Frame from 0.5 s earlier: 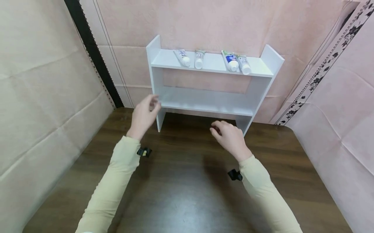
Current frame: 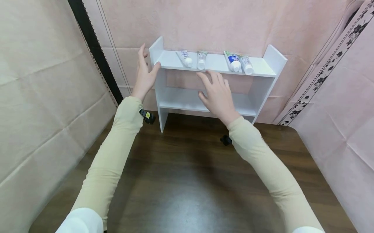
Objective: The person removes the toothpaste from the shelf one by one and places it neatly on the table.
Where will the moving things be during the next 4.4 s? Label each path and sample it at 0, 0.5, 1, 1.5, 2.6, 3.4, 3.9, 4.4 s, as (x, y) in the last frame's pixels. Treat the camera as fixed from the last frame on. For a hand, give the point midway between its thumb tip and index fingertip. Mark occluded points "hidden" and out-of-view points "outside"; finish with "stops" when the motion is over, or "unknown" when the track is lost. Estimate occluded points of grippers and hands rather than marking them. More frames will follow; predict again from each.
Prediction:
white toothpaste tube with blue lettering: (186, 59) (186, 59) (177, 60) (175, 61) (186, 97) (185, 145) (182, 149) (182, 153)
right hand: (197, 83) (184, 66) (179, 64) (177, 69) (189, 102) (186, 146) (180, 161) (178, 165)

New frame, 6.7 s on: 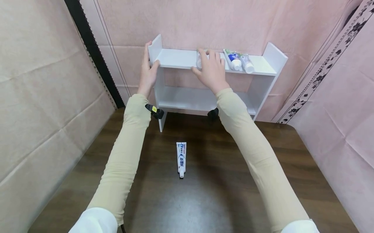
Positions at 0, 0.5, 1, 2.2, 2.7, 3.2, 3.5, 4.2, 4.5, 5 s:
white toothpaste tube with green end: (199, 58) (199, 59) (201, 62) (205, 67) (206, 74) (209, 81) (214, 87) (210, 127) (210, 137) (205, 148)
right hand: (194, 58) (197, 61) (200, 65) (204, 75) (204, 85) (208, 91) (214, 95) (211, 128) (210, 138) (205, 150)

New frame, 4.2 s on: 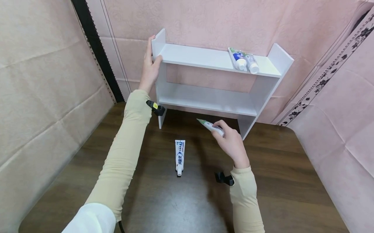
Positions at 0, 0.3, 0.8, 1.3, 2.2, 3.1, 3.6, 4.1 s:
white toothpaste tube with green end: (212, 127) (211, 137) (205, 148) (199, 154) (199, 156) stops
right hand: (212, 128) (211, 138) (204, 149) (197, 160) (196, 162) (198, 157) (218, 116) (230, 73)

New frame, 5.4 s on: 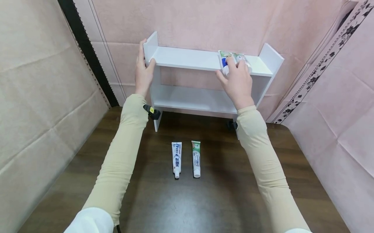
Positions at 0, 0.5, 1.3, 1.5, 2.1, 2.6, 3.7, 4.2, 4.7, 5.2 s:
blue and green toothpaste tube: (225, 62) (225, 63) (225, 67) (226, 69) (226, 76) (227, 86) (223, 135) (220, 150) (218, 153) (217, 156)
right hand: (221, 66) (223, 67) (223, 73) (223, 75) (221, 88) (223, 96) (224, 137) (219, 150) (217, 156) (214, 162)

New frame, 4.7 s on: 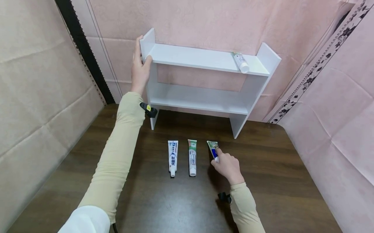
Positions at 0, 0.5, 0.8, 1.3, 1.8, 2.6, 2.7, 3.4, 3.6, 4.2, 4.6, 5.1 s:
white toothpaste tube with green end: (241, 62) (241, 62) (241, 62) (241, 62) (241, 62) (241, 63) (240, 62) (240, 63) (241, 63) (243, 66) (244, 68) (246, 70)
right hand: (213, 155) (210, 161) (210, 161) (217, 144) (238, 97) (238, 61) (238, 62) (240, 64) (242, 65) (243, 68) (245, 71) (247, 74)

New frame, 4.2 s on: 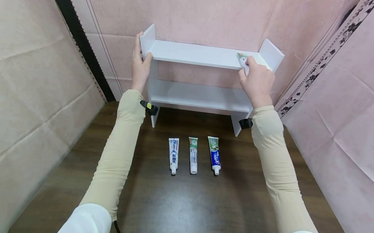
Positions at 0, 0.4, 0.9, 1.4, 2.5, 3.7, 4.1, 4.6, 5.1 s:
white toothpaste tube with green end: (244, 63) (246, 65) (248, 67) (250, 70) (255, 78) (241, 128) (241, 141) (237, 149) (235, 151)
right hand: (244, 65) (246, 68) (249, 71) (251, 74) (255, 84) (242, 127) (241, 140) (236, 150) (232, 155)

